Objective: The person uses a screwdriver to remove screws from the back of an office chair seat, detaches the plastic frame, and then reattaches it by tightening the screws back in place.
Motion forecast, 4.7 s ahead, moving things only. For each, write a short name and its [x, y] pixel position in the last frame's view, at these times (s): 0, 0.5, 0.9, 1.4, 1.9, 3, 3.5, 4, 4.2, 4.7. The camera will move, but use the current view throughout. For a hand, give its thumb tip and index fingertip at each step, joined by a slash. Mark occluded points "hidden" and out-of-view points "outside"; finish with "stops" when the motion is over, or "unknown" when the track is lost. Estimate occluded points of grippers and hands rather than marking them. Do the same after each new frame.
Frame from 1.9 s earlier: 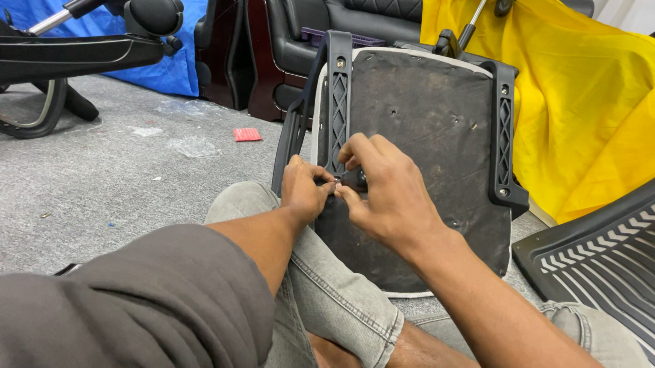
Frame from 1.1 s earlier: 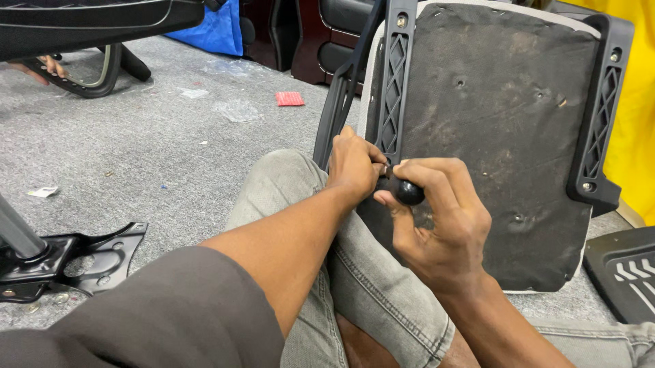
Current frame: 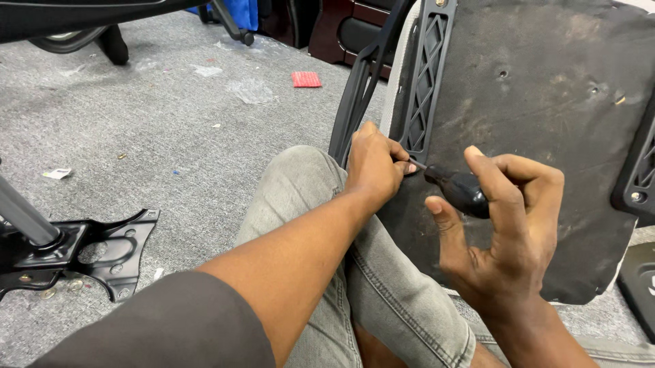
black-handled screwdriver: [448, 184] [458, 180] [465, 176] [476, 169] [481, 162] [475, 159] [481, 160] [486, 160] [477, 161] [473, 162]
small metal screw: [410, 162] [412, 158] [411, 158] [411, 158] [409, 158] [409, 158] [408, 156] [445, 170] stops
left hand: [413, 167]/[405, 159] [412, 164]/[405, 157] [414, 163]/[404, 156] [413, 164]/[405, 158] [410, 165]/[400, 155] [410, 164]/[404, 155] [411, 165]/[395, 149] [410, 165]/[388, 141] stops
right hand: [430, 196]/[472, 152] [436, 191]/[486, 143] [447, 187]/[493, 135] [452, 178]/[511, 113] [468, 173]/[514, 105] [464, 179]/[490, 121] [463, 177]/[497, 122] [485, 174]/[514, 113] [458, 178]/[496, 121] [474, 174]/[489, 117]

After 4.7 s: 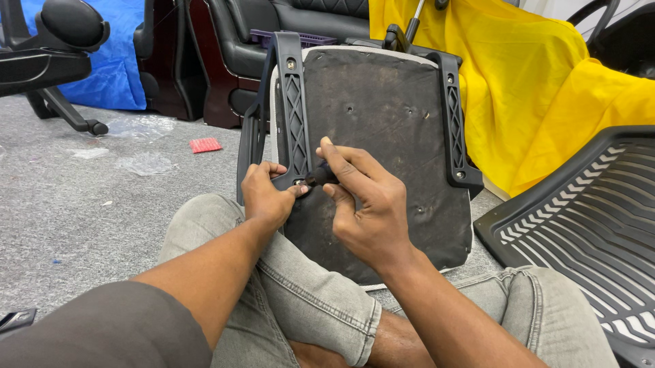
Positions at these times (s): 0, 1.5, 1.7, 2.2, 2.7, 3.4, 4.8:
right hand: [326, 184]/[319, 141] [323, 180]/[322, 138] [318, 177]/[319, 135] [317, 176]/[309, 135] [305, 182]/[310, 139] [313, 178]/[308, 141] [317, 174]/[307, 138]

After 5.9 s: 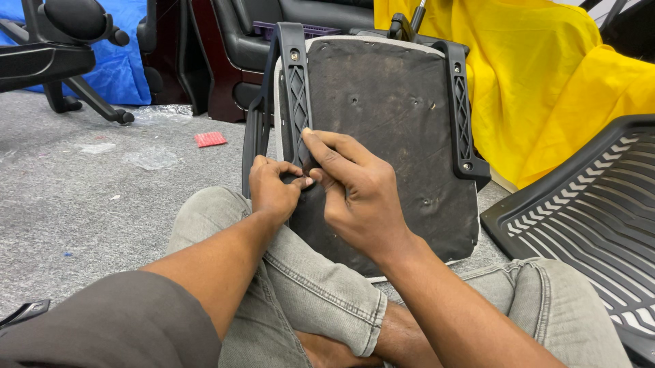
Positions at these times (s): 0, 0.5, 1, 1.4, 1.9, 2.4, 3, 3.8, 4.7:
black-handled screwdriver: [313, 166] [315, 162] [320, 159] [318, 162] [316, 163] [321, 162] [321, 162] [324, 162] [329, 163]
right hand: [318, 171]/[300, 135] [316, 171]/[308, 134] [324, 165]/[318, 126] [327, 166]/[317, 128] [319, 179]/[311, 142] [326, 169]/[320, 131] [326, 173]/[319, 136] [324, 172]/[323, 132] [331, 174]/[333, 133]

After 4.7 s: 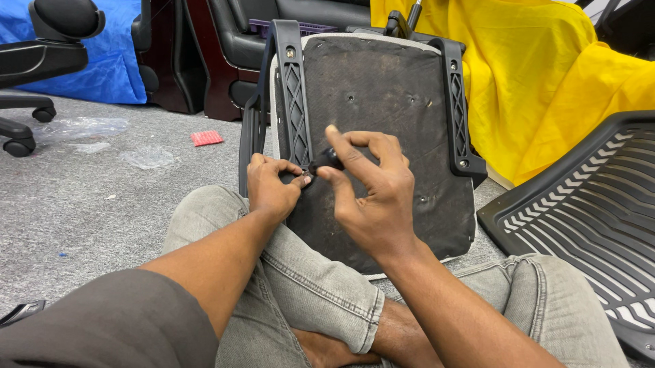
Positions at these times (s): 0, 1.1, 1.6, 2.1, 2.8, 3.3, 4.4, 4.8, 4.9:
right hand: [327, 171]/[328, 130] [322, 179]/[324, 144] [323, 172]/[320, 138] [315, 180]/[316, 145] [329, 175]/[322, 142] [325, 183]/[323, 149] [329, 173]/[328, 137] [333, 175]/[329, 139] [325, 184]/[327, 146]

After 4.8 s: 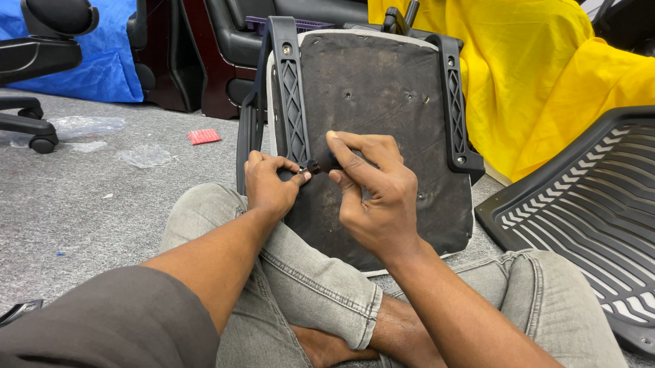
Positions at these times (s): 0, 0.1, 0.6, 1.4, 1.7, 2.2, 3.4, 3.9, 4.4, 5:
black-handled screwdriver: [322, 163] [322, 163] [318, 166] [319, 165] [317, 167] [319, 166] [330, 165] [337, 157] [336, 160] [341, 159]
right hand: [331, 172]/[326, 135] [323, 180]/[324, 142] [316, 182]/[313, 148] [323, 177]/[311, 142] [319, 181]/[313, 145] [320, 181]/[319, 143] [319, 173]/[332, 144] [333, 161]/[349, 133] [332, 163]/[347, 137] [335, 160]/[353, 132]

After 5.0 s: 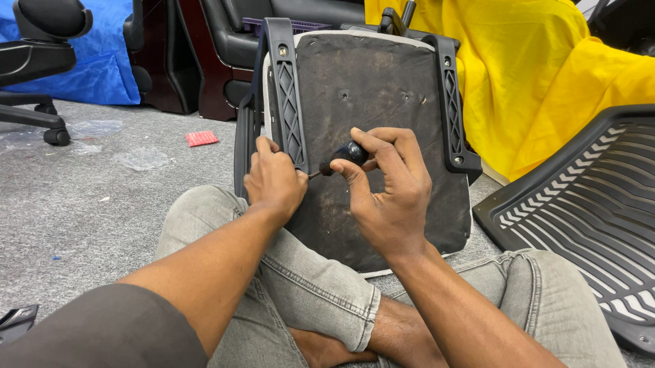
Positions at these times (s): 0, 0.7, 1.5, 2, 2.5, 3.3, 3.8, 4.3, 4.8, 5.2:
black-handled screwdriver: [340, 159] [348, 166] [367, 185] [385, 174] [391, 182] [421, 206] [475, 216] [571, 227] outside outside
small metal screw: hidden hidden hidden hidden hidden [388, 209] [440, 215] [527, 222] [624, 282] hidden
left hand: [302, 174]/[290, 169] [301, 178]/[285, 174] [300, 178]/[289, 182] [299, 165]/[290, 165] [324, 165]/[323, 165] [387, 214]/[389, 206] [435, 218]/[433, 209] [479, 215]/[476, 213] [558, 232]/[549, 228] [563, 246]/[551, 242]
right hand: [334, 160]/[351, 133] [346, 155]/[360, 135] [399, 142]/[407, 158] [438, 164]/[424, 172] [392, 200]/[398, 190] [397, 209]/[394, 210] [451, 215]/[446, 217] [538, 224]/[534, 228] [628, 291]/[626, 289] [638, 349]/[636, 347]

